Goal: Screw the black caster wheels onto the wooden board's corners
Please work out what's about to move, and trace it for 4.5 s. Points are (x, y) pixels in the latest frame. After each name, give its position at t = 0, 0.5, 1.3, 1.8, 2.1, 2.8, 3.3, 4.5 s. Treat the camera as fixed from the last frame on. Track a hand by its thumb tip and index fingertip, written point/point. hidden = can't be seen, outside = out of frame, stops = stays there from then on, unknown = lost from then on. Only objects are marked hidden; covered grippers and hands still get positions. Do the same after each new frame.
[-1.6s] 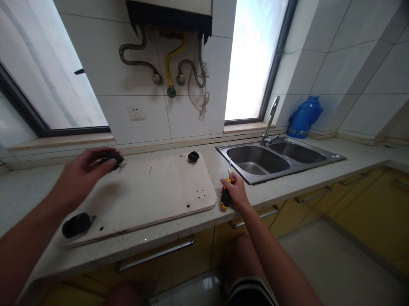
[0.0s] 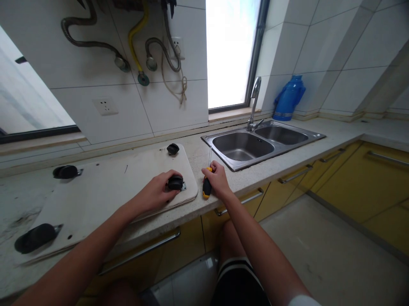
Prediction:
yellow and black screwdriver: (208, 173) (209, 172) (209, 174) (208, 174) (208, 174) (209, 195) (212, 237) (236, 188)
small metal screw: hidden hidden hidden hidden hidden (110, 185) (166, 210) (202, 178)
left hand: (178, 189)/(182, 180) (182, 190)/(184, 175) (134, 180)/(130, 168) (20, 213)/outside (27, 209)/(10, 224) (107, 187)/(112, 184) (164, 208)/(169, 206) (181, 189)/(178, 176)
right hand: (201, 169)/(213, 171) (201, 169)/(213, 171) (200, 169)/(213, 171) (199, 170)/(213, 172) (198, 169)/(213, 172) (199, 193)/(201, 188) (198, 247)/(198, 232) (234, 196)/(236, 184)

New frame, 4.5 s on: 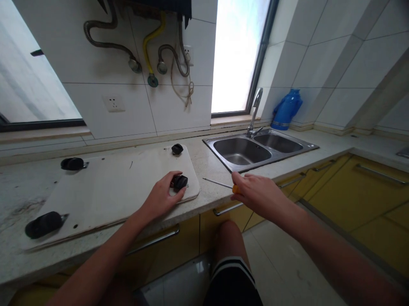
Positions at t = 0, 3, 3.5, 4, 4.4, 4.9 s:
yellow and black screwdriver: (236, 189) hidden (188, 173) (188, 163) (189, 164) (185, 161)
small metal screw: (204, 178) hidden (186, 185) (186, 185) hidden hidden
left hand: (185, 187)/(182, 175) (183, 188)/(178, 185) (183, 186)/(182, 177) stops

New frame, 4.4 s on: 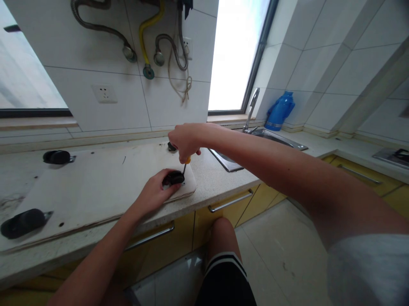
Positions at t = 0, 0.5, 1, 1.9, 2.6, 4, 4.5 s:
yellow and black screwdriver: (187, 160) (183, 157) (184, 157) (179, 154) (179, 154) stops
right hand: (183, 163)/(185, 155) (151, 137)/(165, 145) (174, 128)/(164, 126) (175, 131)/(173, 129) (182, 129)/(175, 133) (174, 133)/(171, 139) (176, 134)/(174, 141)

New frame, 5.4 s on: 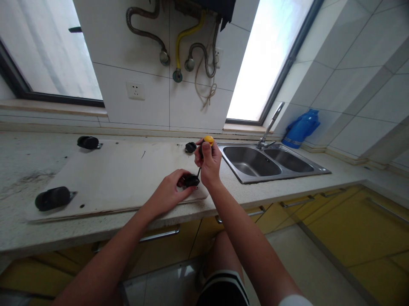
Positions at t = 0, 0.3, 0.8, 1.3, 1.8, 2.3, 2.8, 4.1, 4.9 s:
right hand: (205, 139)/(199, 145) (205, 139)/(199, 145) (206, 139)/(199, 146) (202, 142)/(201, 145) (192, 147)/(200, 139) (197, 156)/(200, 149) (198, 157)/(207, 151) (208, 164)/(202, 148) (200, 156)/(213, 147)

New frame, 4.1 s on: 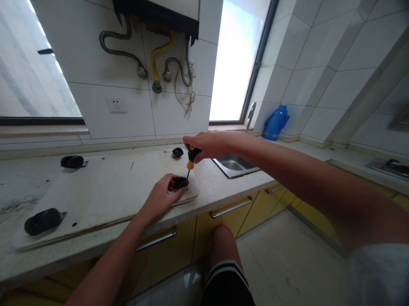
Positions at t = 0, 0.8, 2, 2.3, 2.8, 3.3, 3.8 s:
yellow and black screwdriver: (190, 163) (192, 163) (203, 154) (200, 154) (198, 155) (198, 155) (209, 154)
left hand: (186, 186)/(181, 181) (186, 187)/(181, 181) (183, 180)/(178, 170) (14, 138)/(41, 148) (59, 172)/(41, 178) unknown
right hand: (192, 165)/(186, 151) (185, 159)/(196, 149) (205, 151)/(204, 157) (202, 152)/(203, 158) (201, 151)/(203, 158) (200, 152)/(202, 158) (216, 158)/(213, 160)

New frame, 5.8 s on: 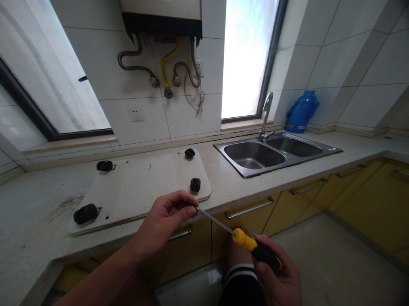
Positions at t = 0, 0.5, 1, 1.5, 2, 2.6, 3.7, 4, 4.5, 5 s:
yellow and black screwdriver: (241, 238) (240, 236) (256, 230) (252, 223) (237, 195) (225, 192) (202, 172) stops
small metal screw: (197, 208) (200, 205) (226, 193) (219, 188) (207, 180) (201, 187) (198, 189) stops
left hand: (200, 207)/(198, 206) (194, 202)/(198, 195) (163, 184)/(192, 195) (194, 189)/(195, 184) (199, 191)/(199, 180) (199, 191)/(200, 179) (196, 189)/(197, 175) stops
right hand: (255, 259)/(254, 239) (261, 255)/(252, 236) (276, 248)/(264, 234) (268, 236)/(261, 226) (244, 201)/(247, 195) (229, 194)/(233, 192) (197, 172)/(196, 161) (200, 170)/(199, 159) (197, 167)/(202, 155) (195, 170)/(193, 160)

